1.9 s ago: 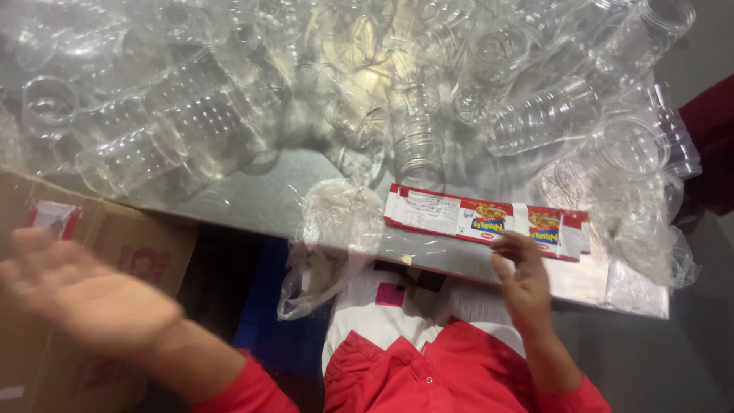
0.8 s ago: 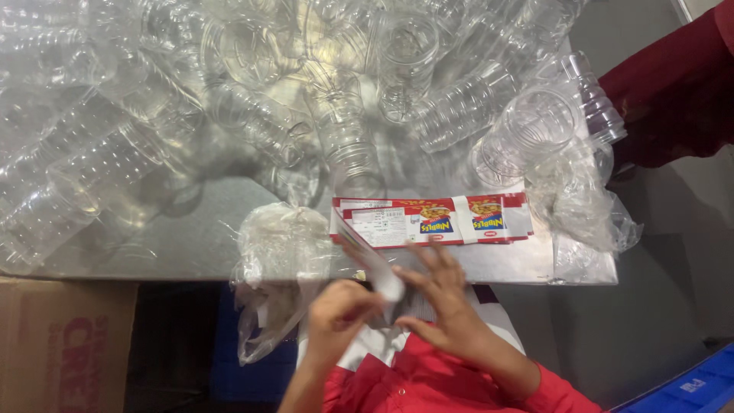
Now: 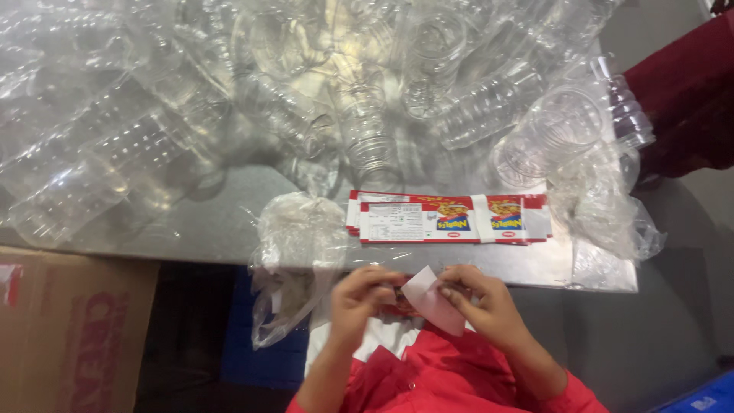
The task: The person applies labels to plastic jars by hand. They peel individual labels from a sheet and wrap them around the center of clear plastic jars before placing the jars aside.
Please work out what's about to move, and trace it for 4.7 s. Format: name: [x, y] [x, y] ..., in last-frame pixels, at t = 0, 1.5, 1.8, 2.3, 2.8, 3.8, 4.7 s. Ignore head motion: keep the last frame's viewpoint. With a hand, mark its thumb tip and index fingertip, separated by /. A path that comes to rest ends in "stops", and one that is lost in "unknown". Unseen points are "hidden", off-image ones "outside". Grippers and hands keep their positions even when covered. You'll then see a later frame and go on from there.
red and white Nibbles label: [422, 296] [434, 336] [428, 337] [470, 303] [434, 317] [440, 310] [460, 282]
left hand: [389, 295]/[393, 280] [425, 318]/[423, 297] [418, 313]/[421, 304] [282, 299]/[280, 298] [416, 312]/[420, 289] [394, 276]/[430, 277] [396, 248]/[376, 223]
right hand: [447, 295]/[441, 284] [446, 324]/[444, 305] [446, 323]/[441, 310] [492, 292]/[485, 278] [438, 294]/[431, 284] [482, 335]/[469, 320] [499, 308]/[491, 298]

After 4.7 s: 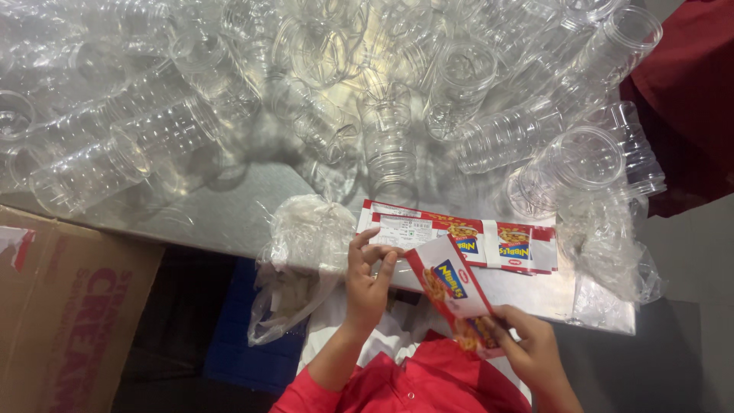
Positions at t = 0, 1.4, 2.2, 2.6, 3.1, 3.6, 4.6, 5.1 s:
clear ribbed plastic jar: [390, 143] [439, 366] [438, 375] [430, 284] [427, 306] [411, 275] [431, 279] [353, 271]
red and white Nibbles label: [456, 296] [426, 385] [438, 366] [400, 271] [401, 286] [395, 268] [426, 279] [349, 267]
left hand: [395, 258]/[377, 233] [399, 315]/[409, 313] [395, 363]/[412, 319] [389, 302]/[376, 275] [379, 337]/[365, 305] [373, 305]/[361, 271] [393, 284]/[399, 263] [342, 306]/[322, 281]
right hand: [490, 325]/[483, 315] [439, 363]/[425, 347] [463, 348]/[449, 328] [450, 343]/[447, 298] [457, 301]/[486, 275] [422, 321]/[429, 306] [440, 314]/[445, 307] [456, 283]/[464, 246]

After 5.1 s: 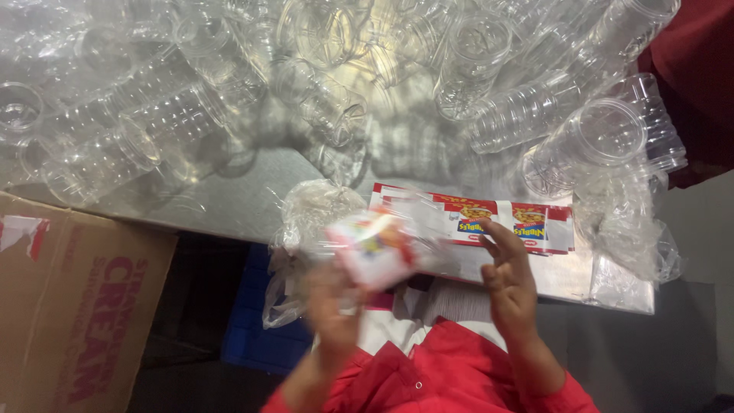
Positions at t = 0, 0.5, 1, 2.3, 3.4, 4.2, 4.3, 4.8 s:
red and white Nibbles label: [473, 220] [473, 220] [466, 218] [421, 246] [423, 252] [423, 263] [426, 262] [474, 296]
left hand: [365, 285]/[345, 260] [225, 269]/[157, 264] [372, 229]/[372, 224] [433, 286]/[432, 279] [430, 279]/[433, 274] [400, 265]/[408, 261] [376, 257]/[383, 257] [441, 305]/[440, 288]
right hand: [484, 267]/[493, 228] [451, 257]/[452, 232] [474, 253]/[471, 233] [443, 296]/[445, 284] [443, 295]/[445, 287] [457, 294]/[450, 285] [468, 285]/[459, 277] [547, 291]/[543, 286]

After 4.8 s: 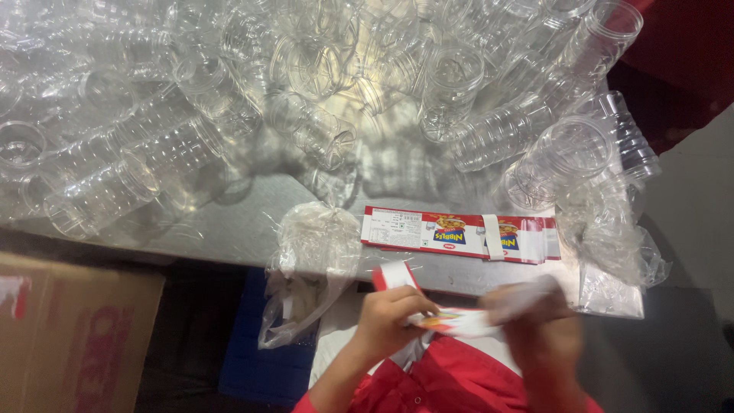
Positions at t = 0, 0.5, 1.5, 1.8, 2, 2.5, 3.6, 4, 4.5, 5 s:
clear ribbed plastic jar: [312, 128] [312, 128] [312, 128] [312, 128] [312, 128] [312, 128] [312, 128] [284, 154] [414, 365] [450, 386]
red and white Nibbles label: [459, 319] [475, 305] [423, 333] [424, 327] [424, 326] [429, 333] [507, 350] [505, 341] [502, 331] [444, 380]
left hand: [430, 325]/[428, 308] [415, 317]/[413, 309] [391, 297]/[395, 291] [425, 318]/[424, 304] [423, 318]/[423, 309] [303, 296]/[301, 294] [302, 176]/[281, 156] [288, 163]/[238, 132] [372, 357]/[383, 304] [380, 380]/[413, 322]
right hand: [531, 305]/[527, 301] [503, 311]/[523, 284] [437, 331]/[436, 324] [432, 326]/[430, 312] [430, 329]/[428, 314] [448, 324]/[439, 310] [513, 344]/[502, 323] [480, 348]/[469, 339] [509, 311]/[504, 296] [449, 355]/[438, 343]

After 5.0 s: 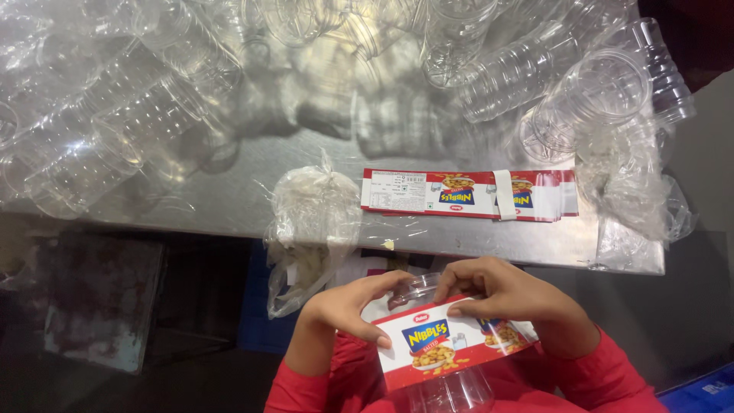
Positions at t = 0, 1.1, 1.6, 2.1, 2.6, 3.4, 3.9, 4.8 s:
clear ribbed plastic jar: [438, 350] [417, 254] [399, 232] [419, 250] [393, 230] hidden hidden hidden
red and white Nibbles label: [447, 338] [399, 243] [398, 235] [422, 247] [409, 212] hidden hidden hidden
red and white Nibbles label: [461, 194] [461, 194] [461, 194] [461, 194] [461, 194] [432, 274] [397, 278] [406, 288]
left hand: [382, 344]/[415, 284] [392, 281]/[365, 235] [400, 258]/[358, 234] [382, 251]/[387, 235] [422, 282]/[406, 269] [361, 264]/[363, 258] [396, 267]/[412, 253] [405, 267]/[399, 253]
right hand: [450, 314]/[439, 303] [441, 292]/[440, 261] [430, 303]/[431, 284] [442, 283]/[448, 277] [446, 247]/[429, 233] [483, 253]/[480, 241] [423, 297]/[417, 284] [426, 282]/[422, 266]

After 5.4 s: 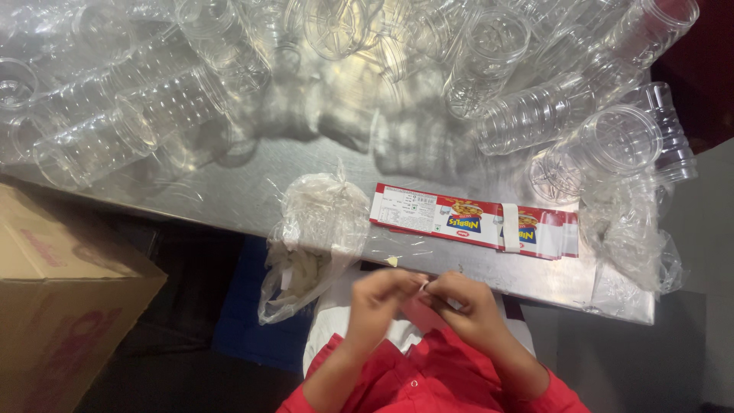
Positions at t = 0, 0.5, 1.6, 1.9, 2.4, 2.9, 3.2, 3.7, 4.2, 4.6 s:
red and white Nibbles label: [422, 310] [424, 311] [546, 272] [498, 314] [465, 322] [534, 284] [500, 274] [475, 292] [445, 307] [438, 311]
left hand: [401, 281]/[411, 274] [421, 288]/[424, 281] [406, 286]/[408, 278] [417, 284]/[416, 268] [462, 320]/[453, 265] [434, 308]/[432, 291] [428, 308]/[428, 292] [421, 288]/[419, 284] [430, 293]/[440, 272] [432, 287]/[435, 277]
right hand: [431, 301]/[429, 290] [431, 303]/[428, 289] [653, 277]/[682, 260] [580, 264]/[605, 263] [532, 310]/[548, 303] [657, 276]/[688, 278] [673, 294]/[679, 304] [467, 296]/[467, 285] [447, 300]/[450, 290] [443, 300]/[437, 285]

